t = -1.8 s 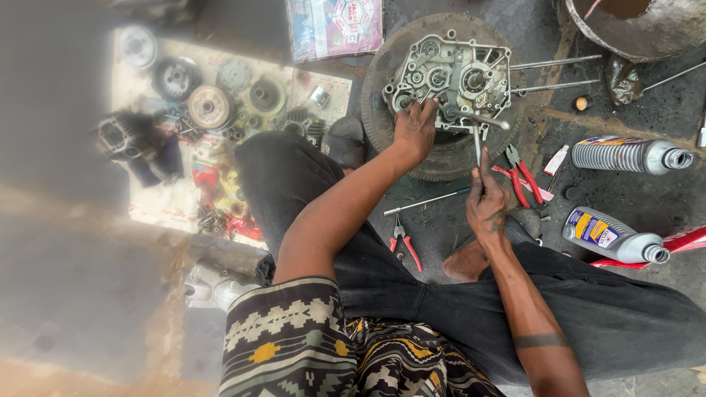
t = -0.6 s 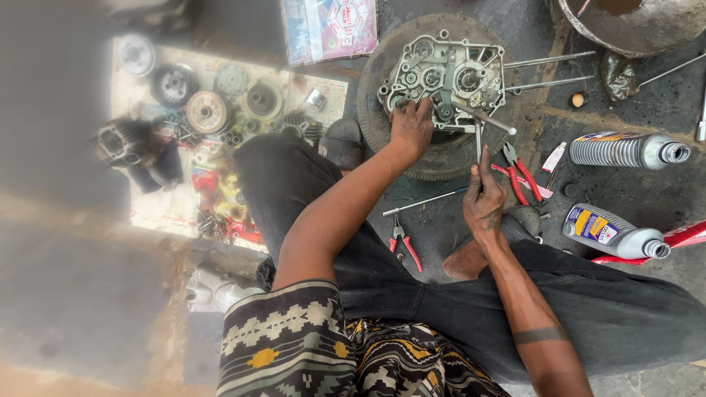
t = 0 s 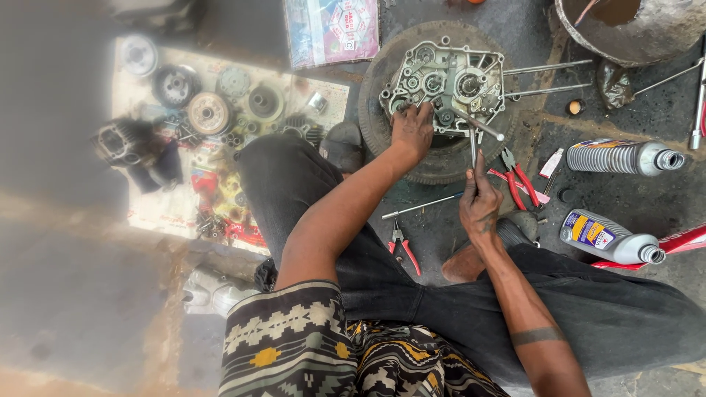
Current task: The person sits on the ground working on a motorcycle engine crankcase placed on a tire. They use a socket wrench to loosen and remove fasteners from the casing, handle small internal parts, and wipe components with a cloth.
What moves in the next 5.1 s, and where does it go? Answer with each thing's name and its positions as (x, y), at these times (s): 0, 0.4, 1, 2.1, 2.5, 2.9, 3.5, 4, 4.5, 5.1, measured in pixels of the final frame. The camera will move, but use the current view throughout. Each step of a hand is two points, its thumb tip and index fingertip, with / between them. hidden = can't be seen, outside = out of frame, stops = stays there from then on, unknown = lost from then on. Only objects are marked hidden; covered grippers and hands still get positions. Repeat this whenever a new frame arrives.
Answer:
steel T-handle socket wrench: (473, 146) (469, 143) (467, 144) (420, 206) (454, 230) (420, 228) (374, 225) stops
left hand: (424, 137)/(425, 114) (424, 134)/(425, 113) (420, 134)/(422, 112) (447, 150)/(450, 136) (475, 177)/(489, 151) (502, 112)/(508, 102) outside (354, 5)/outside (349, 6)/(346, 5) outside
right hand: (468, 171)/(479, 149) (468, 170)/(479, 149) (467, 169)/(479, 149) (416, 218)/(428, 223) (430, 205)/(431, 185) (470, 148)/(464, 127) (426, 134)/(421, 104) (467, 165)/(456, 128) (467, 162)/(458, 128) (553, 150)/(564, 113)

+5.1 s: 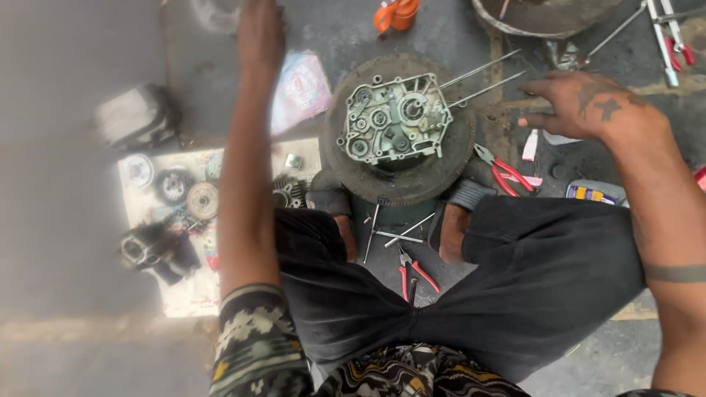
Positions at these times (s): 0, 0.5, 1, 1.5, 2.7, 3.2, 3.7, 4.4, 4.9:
small star-shaped metal plate: hidden hidden (568, 176) (488, 155) hidden hidden hidden (457, 147) (452, 132)
black rag with pale stripes: hidden (530, 328) (556, 296) outside (496, 147) (497, 153) (499, 138) (516, 193) (544, 113)
left hand: (279, 18)/(275, 6) (648, 162)/(648, 151) (554, 162)/(562, 144) (468, 130)/(492, 118) (485, 149)/(502, 103) (462, 130)/(496, 113) (485, 131)/(486, 104) (414, 102)/(488, 84) (489, 123)/(516, 98)
right hand: (525, 127)/(527, 88) (558, 290)/(561, 290) (576, 302)/(580, 299) outside (500, 169)/(512, 127) (501, 180)/(512, 133) (502, 158)/(516, 116) (504, 189)/(530, 160) (537, 68)/(554, 61)

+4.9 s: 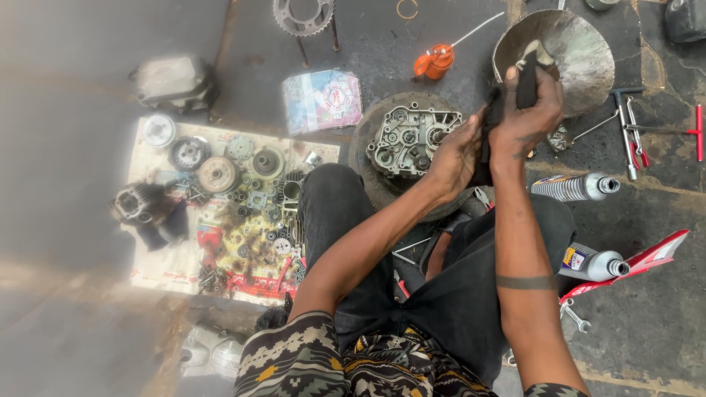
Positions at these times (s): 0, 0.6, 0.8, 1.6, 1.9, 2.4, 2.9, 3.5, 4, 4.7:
small star-shaped metal plate: (449, 104) (447, 96) (452, 96) (444, 110) (441, 114) (438, 115) (444, 116) stops
black rag with pale stripes: (510, 105) (510, 117) (480, 131) (453, 153) (452, 163) (446, 170) (453, 169) (447, 154) (449, 172) (452, 171)
left hand: (472, 116)/(492, 108) (430, 85)/(457, 78) (434, 86)/(462, 74) (434, 91)/(466, 79) (418, 93)/(459, 88) (413, 86)/(458, 78) (425, 91)/(462, 78) (422, 93)/(464, 86) (430, 93)/(455, 84) (434, 98)/(451, 82)
right hand: (508, 68)/(518, 72) (537, 86)/(546, 94) (484, 105)/(490, 93) (450, 117)/(447, 106) (448, 132)/(442, 121) (441, 138)/(436, 126) (452, 119)/(453, 111) (448, 124)/(447, 115) (459, 123)/(459, 115) (450, 131)/(447, 122)

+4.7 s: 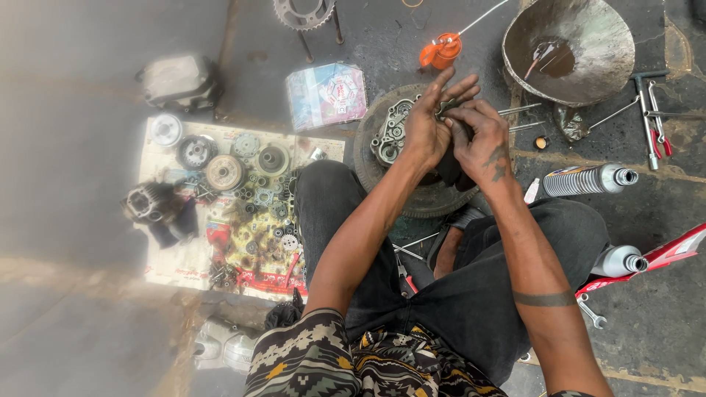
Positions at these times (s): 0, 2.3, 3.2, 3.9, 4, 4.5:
small star-shaped metal plate: (447, 107) (439, 96) (416, 105) (411, 116) (407, 116) (405, 114)
black rag with pale stripes: (453, 163) (572, 322) hidden hidden hidden hidden
left hand: (434, 87)/(452, 69) (418, 71)/(440, 56) (398, 80)/(410, 63) (391, 140)/(388, 111) (391, 140)/(389, 112) (385, 147)/(391, 120)
right hand: (451, 121)/(447, 112) (597, 314)/(607, 282) (430, 106)/(428, 90) (415, 113)/(413, 105) stops

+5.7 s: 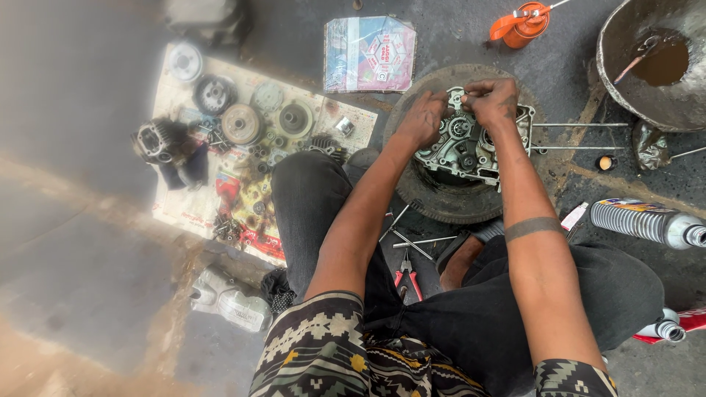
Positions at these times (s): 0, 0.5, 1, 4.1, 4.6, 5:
black polka-dot cloth: (277, 290) (277, 290) (277, 290) (277, 290) (280, 269) (266, 249)
dark round metal disc: hidden hidden hidden (299, 206) (376, 139) (451, 75)
left hand: (442, 113)/(447, 104) (440, 114)/(445, 105) (440, 117)/(447, 107) (298, 210)/(320, 188) (278, 247)/(270, 253) (264, 247)/(266, 253)
right hand: (463, 98)/(465, 87) (462, 100)/(467, 88) (459, 108)/(453, 94) (295, 227)/(273, 190) unknown

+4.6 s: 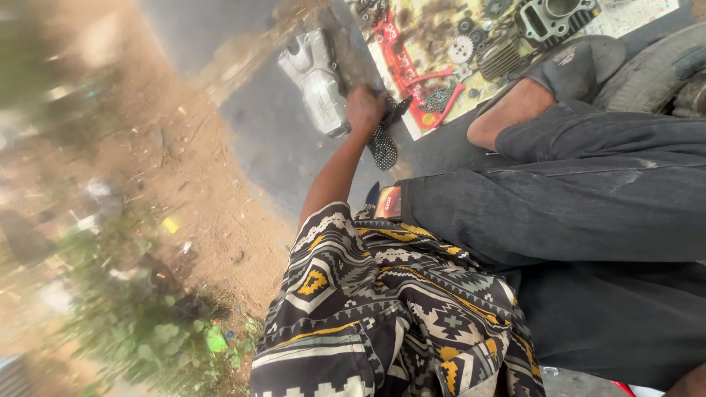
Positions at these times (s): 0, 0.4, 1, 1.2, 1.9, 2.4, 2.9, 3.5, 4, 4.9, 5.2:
black polka-dot cloth: (383, 132) (387, 100) hidden outside outside outside outside outside outside outside outside
left hand: (386, 98)/(371, 95) (375, 87)/(368, 92) unknown

